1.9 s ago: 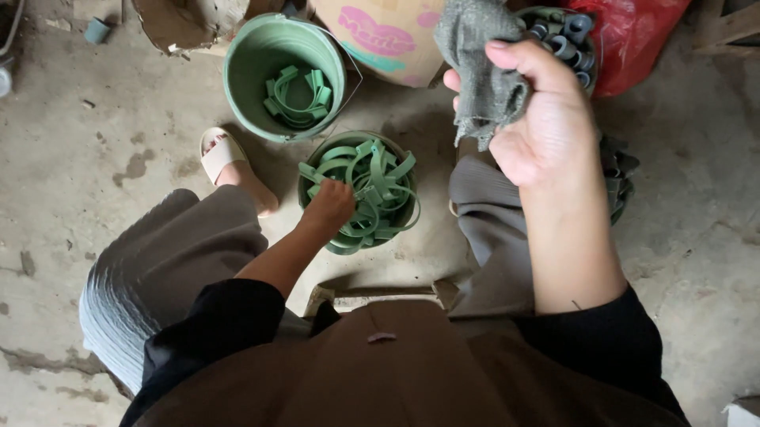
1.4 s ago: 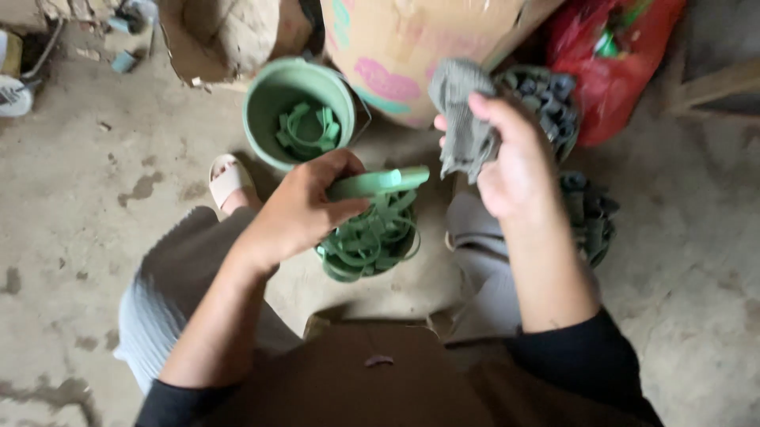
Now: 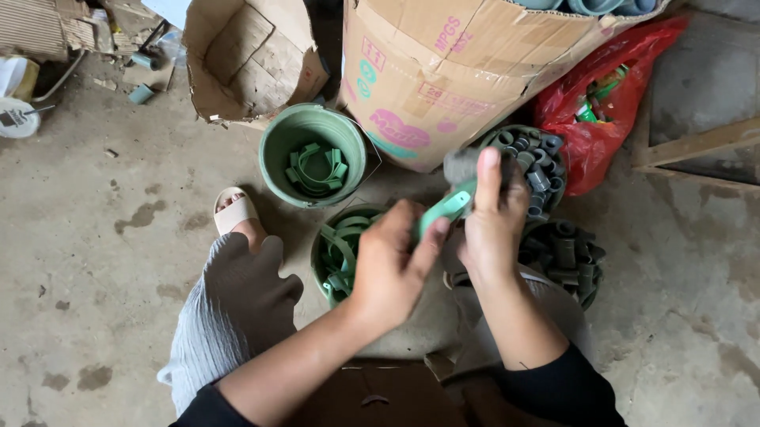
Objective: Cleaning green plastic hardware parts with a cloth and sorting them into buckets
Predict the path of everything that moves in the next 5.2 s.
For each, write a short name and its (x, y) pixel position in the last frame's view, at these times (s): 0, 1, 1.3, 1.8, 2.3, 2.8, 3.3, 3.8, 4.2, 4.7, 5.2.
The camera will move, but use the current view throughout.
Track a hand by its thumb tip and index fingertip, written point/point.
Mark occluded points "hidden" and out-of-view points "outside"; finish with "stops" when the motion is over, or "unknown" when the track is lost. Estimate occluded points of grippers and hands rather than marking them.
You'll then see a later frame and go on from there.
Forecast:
gray cloth: (469, 168) (424, 150) (406, 163) (367, 205) (398, 224) (418, 241) (413, 231) (449, 208) (488, 186) (482, 154) (475, 160)
green plastic pipe clamp: (442, 211) (407, 159) (393, 149) (342, 150) (363, 186) (410, 201) (414, 193) (384, 253) (423, 239) (402, 204) (391, 188)
left hand: (438, 226)/(428, 227) (421, 197)/(429, 173) (378, 198)/(402, 188) (332, 138)/(350, 136) (354, 147)/(379, 152) (431, 218)/(409, 189) (400, 171)/(407, 177) (413, 188)/(411, 208) (435, 206)/(432, 241) (395, 180)/(413, 202) (383, 160)/(404, 174)
right hand: (494, 149)/(477, 164) (416, 182)/(424, 157) (410, 201)/(416, 178) (376, 233)/(363, 216) (378, 233)/(388, 214) (438, 208)/(416, 215) (444, 233)/(431, 229) (423, 235)/(444, 208) (457, 175)/(487, 186) (479, 171)/(492, 131) (497, 163)/(499, 121)

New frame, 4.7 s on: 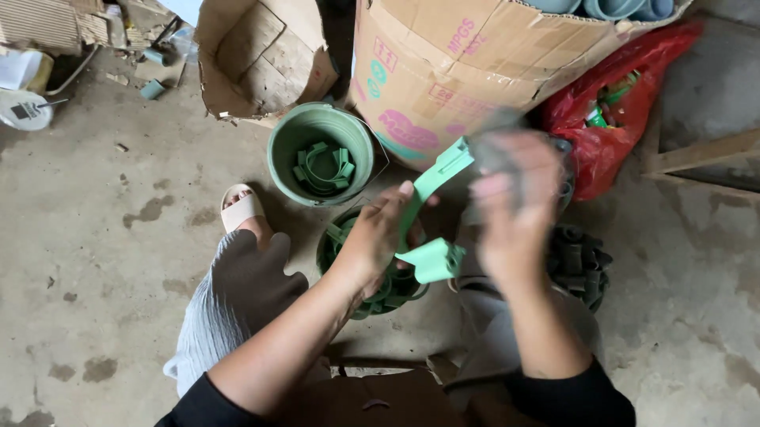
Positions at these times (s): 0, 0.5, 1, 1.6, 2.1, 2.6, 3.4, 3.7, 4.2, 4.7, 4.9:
gray cloth: (496, 160) (487, 165) (444, 175) (457, 183) (384, 232) (408, 196) (435, 236) (451, 194) (433, 171) (457, 203) (517, 166)
green plastic pipe clamp: (412, 208) (399, 190) (416, 233) (405, 215) (370, 179) (372, 220) (342, 166) (334, 173) stops
left hand: (406, 183)/(423, 206) (394, 163)/(414, 178) (409, 171)/(427, 190) (413, 169)/(429, 201) (372, 134)/(397, 150) (385, 163)/(407, 175) (317, 151)/(316, 153) (366, 147)/(358, 144) (389, 166)/(392, 163) (440, 221)/(439, 232) (435, 204)/(412, 210)
right hand: (494, 177)/(507, 137) (509, 169)/(513, 127) (426, 181)/(450, 151) (456, 201)/(445, 175) (395, 256)/(379, 238) (433, 220)/(401, 191) (459, 208)/(439, 190) (459, 181)/(459, 159) (467, 175)/(473, 165) (488, 165)/(426, 195) (539, 144)/(509, 140)

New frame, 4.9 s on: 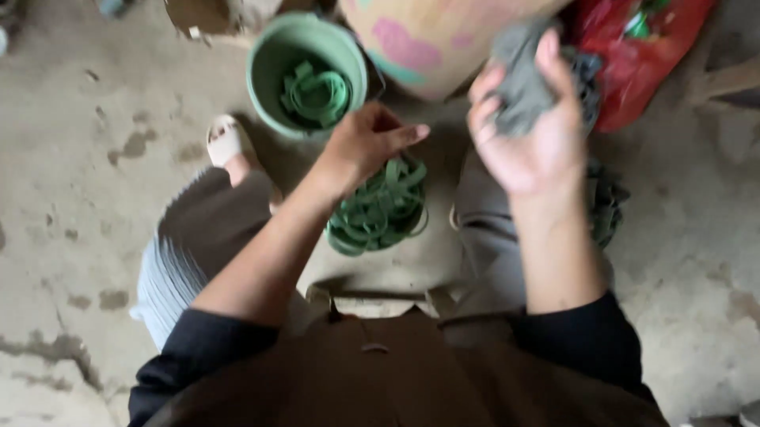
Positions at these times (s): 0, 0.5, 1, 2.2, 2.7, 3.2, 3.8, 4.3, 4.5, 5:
gray cloth: (522, 77) (562, 87) (540, 80) (485, 100) (485, 101) (433, 118) (414, 128) (455, 75) (434, 79) (375, 143)
green plastic pipe clamp: hidden (330, 181) (372, 168) (376, 99) (438, 126) (403, 89) (402, 77) (416, 82) (404, 90) (341, 66)
left hand: (426, 131)/(400, 139) (348, 201)/(344, 193) (359, 183)/(363, 166) (349, 87)/(366, 118) (450, 153)/(420, 154) (403, 133)/(394, 143) (374, 111)/(391, 144) (401, 112)/(428, 114) (385, 102)/(430, 112) (330, 67)/(366, 45)
right hand: (553, 44)/(515, 41) (562, 54)/(555, 43) (552, 44)/(538, 40) (457, 109)/(459, 82) (513, 62)/(489, 75) (430, 148)/(420, 114) (412, 168)/(407, 144) (428, 121)/(429, 78) (423, 124)/(414, 71) (352, 190)/(349, 145)

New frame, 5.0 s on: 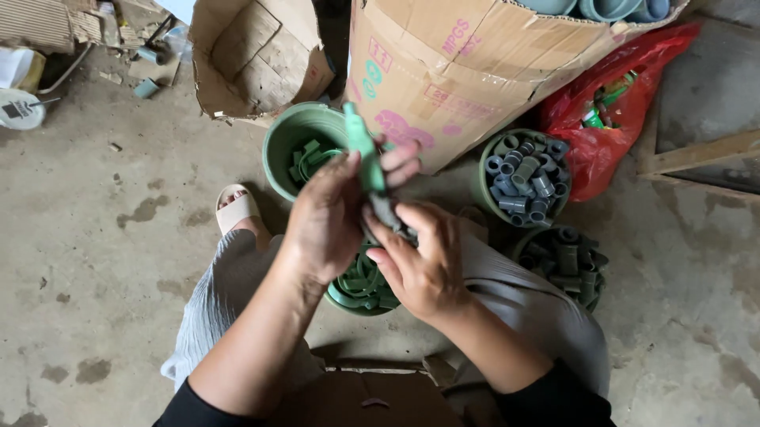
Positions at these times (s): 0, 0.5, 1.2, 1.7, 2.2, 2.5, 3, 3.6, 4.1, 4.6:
gray cloth: (389, 216) (411, 223) (453, 223) (453, 207) (476, 199) (470, 203) (472, 185) (411, 174) (404, 186) (459, 198)
green plastic pipe clamp: (366, 157) (372, 179) (429, 201) (395, 179) (404, 183) (392, 176) (411, 229) (396, 203) (383, 212) (396, 214)
left hand: (358, 158)/(385, 141) (356, 153)/(397, 141) (446, 215)/(430, 190) (418, 187)/(380, 174) (416, 185)/(387, 183) (388, 166)/(384, 192) (413, 187)/(428, 212) (393, 171)/(411, 189) (373, 146)/(407, 168) (398, 165)/(411, 198)
right hand: (369, 255)/(368, 217) (390, 230)/(408, 204) (458, 203)/(443, 197) (438, 204)/(438, 191) (470, 168)/(460, 177) (460, 188)/(465, 179) (449, 184)/(464, 154) (415, 204)/(393, 164) (404, 210)/(382, 186) (443, 208)/(445, 210)

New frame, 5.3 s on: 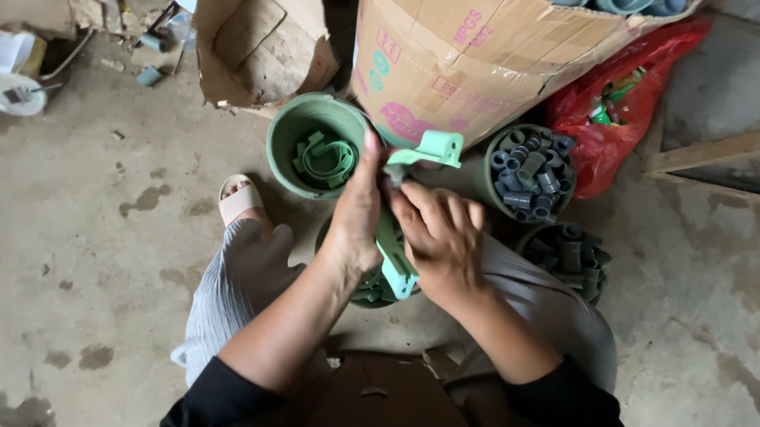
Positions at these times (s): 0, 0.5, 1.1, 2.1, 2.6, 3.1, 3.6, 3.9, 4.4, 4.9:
gray cloth: (395, 177) (431, 292) (532, 191) (542, 174) (474, 149) (460, 180) (482, 179) (474, 183) (480, 188) (446, 165)
green plastic pipe clamp: (387, 208) (366, 192) (327, 156) stops
green plastic pipe clamp: hidden hidden hidden (382, 232) (431, 183) (406, 190) (422, 191) (408, 186) (422, 192) (423, 154)
left hand: (390, 123)/(424, 144) (378, 135)/(387, 152) (333, 164)/(328, 157) (391, 245)/(372, 248) (415, 172)/(390, 208) (383, 174)/(375, 204) (404, 182)/(396, 211) (386, 171)/(374, 199) (405, 184)/(399, 210) (428, 199)/(432, 201)
right hand: (412, 209)/(387, 190) (427, 273)/(402, 281) (536, 165)/(535, 158) (568, 143)/(553, 140) (474, 177)/(479, 135) (427, 169)/(451, 159) (492, 139)/(486, 160) (445, 204)/(457, 177) (446, 202)/(466, 177) (430, 194)/(443, 148)

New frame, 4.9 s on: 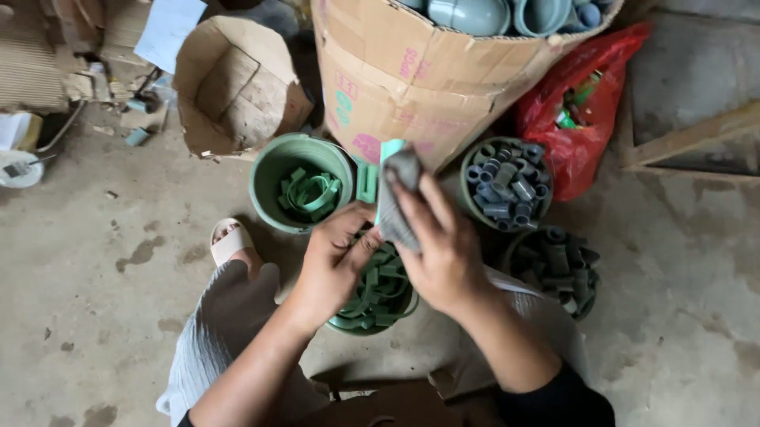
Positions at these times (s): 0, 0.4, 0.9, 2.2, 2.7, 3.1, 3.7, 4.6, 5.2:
gray cloth: (400, 196) (410, 199) (403, 242) (397, 257) (400, 284) (414, 214) (411, 225) (452, 201) (389, 202)
green plastic pipe clamp: (380, 187) (370, 182) (374, 238) (375, 246) (375, 215) (352, 189) (349, 189) (395, 248) (365, 232)
left hand: (390, 229)/(395, 230) (387, 224)/(383, 186) (357, 197)/(385, 194) (330, 181)/(360, 213) (315, 183)/(351, 199) (281, 176)/(317, 207) (286, 176)/(312, 209) (399, 207)/(409, 257) (363, 191)/(380, 211)
right hand: (391, 223)/(393, 181) (417, 209)/(411, 171) (370, 258)/(374, 249) (369, 285)/(381, 284) (404, 223)/(387, 260) (395, 233)/(400, 201) (412, 249)/(392, 197) (443, 177)/(435, 202) (393, 210)/(383, 181)

